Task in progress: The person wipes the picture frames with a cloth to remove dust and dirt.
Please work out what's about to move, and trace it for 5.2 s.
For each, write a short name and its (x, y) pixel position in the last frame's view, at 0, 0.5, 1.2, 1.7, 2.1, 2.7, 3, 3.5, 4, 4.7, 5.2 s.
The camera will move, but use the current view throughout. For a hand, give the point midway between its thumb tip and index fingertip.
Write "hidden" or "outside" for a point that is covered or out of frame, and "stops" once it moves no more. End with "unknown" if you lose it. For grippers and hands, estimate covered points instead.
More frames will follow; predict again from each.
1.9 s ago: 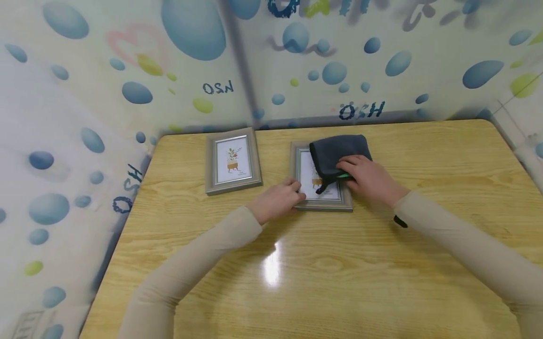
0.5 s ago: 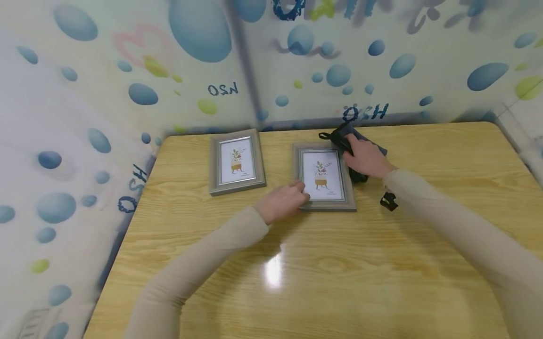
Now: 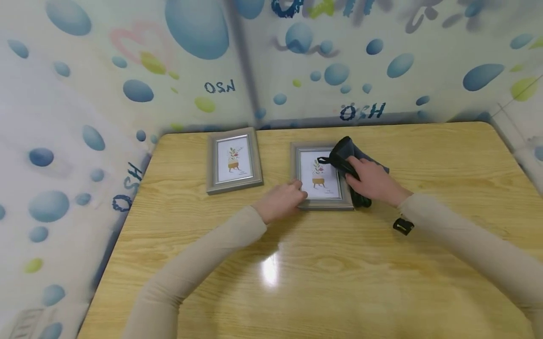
dark gray cloth: (356, 168) (360, 178) (339, 145) (314, 151) (341, 149) (323, 152) (343, 150) (314, 156) (340, 154) (336, 160) (323, 160)
right hand: (342, 169) (342, 183) (315, 157) (302, 165) (325, 164) (313, 169) (328, 167) (306, 176) (328, 173) (328, 180) (309, 179)

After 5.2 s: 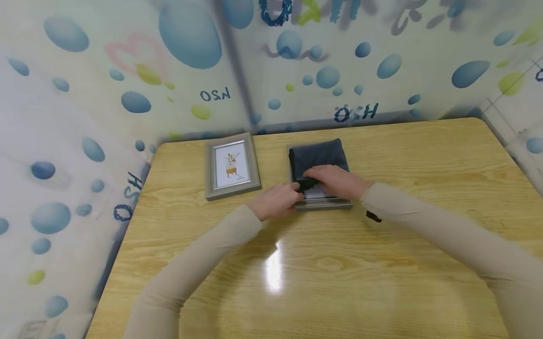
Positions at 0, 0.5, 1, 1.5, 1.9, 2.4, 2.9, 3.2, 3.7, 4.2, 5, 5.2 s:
dark gray cloth: (318, 161) (327, 170) (339, 167) (313, 175) (340, 167) (313, 175) (339, 168) (313, 176) (341, 170) (314, 179) (341, 174) (341, 174)
left hand: (294, 207) (294, 207) (290, 207) (289, 208) (287, 208) (289, 208) (288, 207) (289, 208) (288, 207) (289, 208) (285, 189) (286, 172)
right hand: (305, 181) (321, 191) (330, 188) (304, 192) (330, 189) (305, 193) (330, 190) (305, 196) (337, 192) (307, 199) (338, 196) (338, 196)

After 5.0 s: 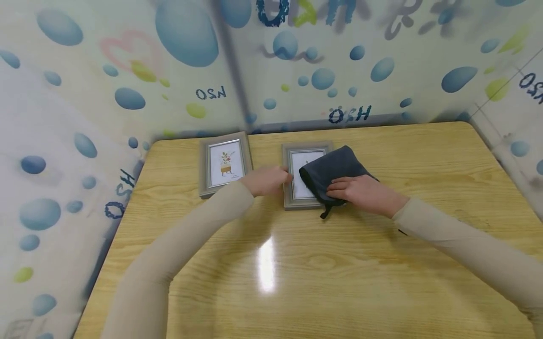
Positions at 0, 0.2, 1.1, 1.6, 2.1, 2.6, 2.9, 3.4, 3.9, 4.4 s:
dark gray cloth: (335, 174) (335, 174) (309, 186) (338, 180) (308, 188) (336, 183) (308, 191) (338, 190) (312, 194) (350, 189)
left hand: (280, 188) (281, 171) (283, 162) stops
right hand: (332, 195) (332, 195) (300, 207) (329, 201) (308, 206) (332, 204) (303, 213) (332, 211) (308, 215) (344, 210)

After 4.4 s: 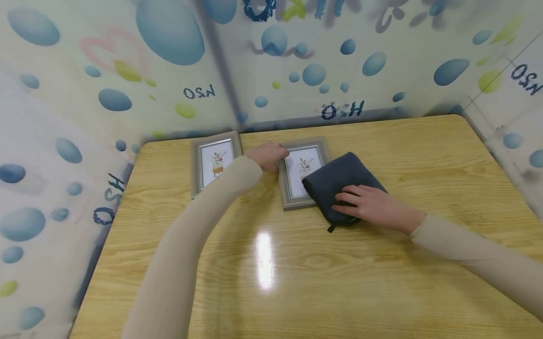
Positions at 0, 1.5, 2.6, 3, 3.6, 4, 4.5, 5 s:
dark gray cloth: (344, 187) (298, 154) (301, 144) (295, 163) (297, 146) (295, 165) (282, 143) (280, 159)
left hand: (276, 163) (286, 206) (283, 206) stops
right hand: (338, 208) (288, 168) (288, 158) (288, 181) (289, 164) (291, 177) (278, 146) (276, 178)

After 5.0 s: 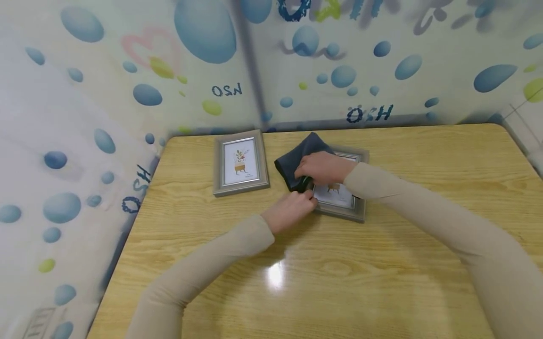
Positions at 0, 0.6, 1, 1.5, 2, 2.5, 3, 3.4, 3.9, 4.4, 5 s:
dark gray cloth: (304, 160) (313, 136) (307, 152) (304, 154) (307, 152) (310, 155) (329, 174) (333, 177) (330, 187) (330, 190) (332, 182)
left hand: (304, 204) (306, 204) (306, 204) (307, 205) (307, 204) (311, 208) (285, 159) (315, 155) (317, 154) (313, 157) (313, 158)
right hand: (299, 179) (308, 150) (304, 167) (300, 169) (301, 168) (307, 162) (323, 188) (323, 197) (325, 204) (324, 207) (323, 199)

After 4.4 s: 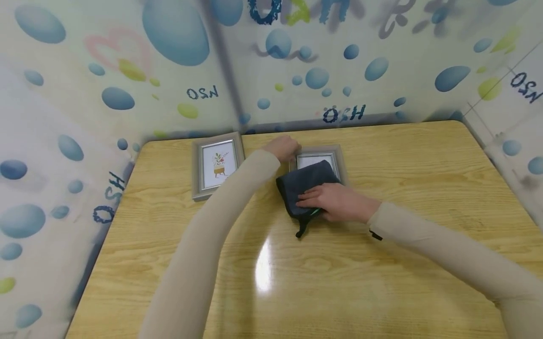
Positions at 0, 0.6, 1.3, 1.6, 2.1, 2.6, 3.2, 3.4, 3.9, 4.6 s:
dark gray cloth: (308, 188) (310, 181) (298, 181) (291, 206) (294, 177) (293, 203) (295, 186) (296, 188) (330, 153) hidden
gray picture frame: (319, 180) (319, 181) (319, 181) (318, 181) (319, 181) (319, 180) (312, 182) (303, 180) (289, 177) hidden
left hand: (292, 158) (292, 158) (293, 156) (293, 157) (293, 156) (293, 156) (290, 156) (280, 154) (267, 152) unknown
right hand: (303, 205) (302, 198) (282, 198) (286, 225) (280, 196) (286, 225) (289, 203) (298, 200) (334, 152) unknown

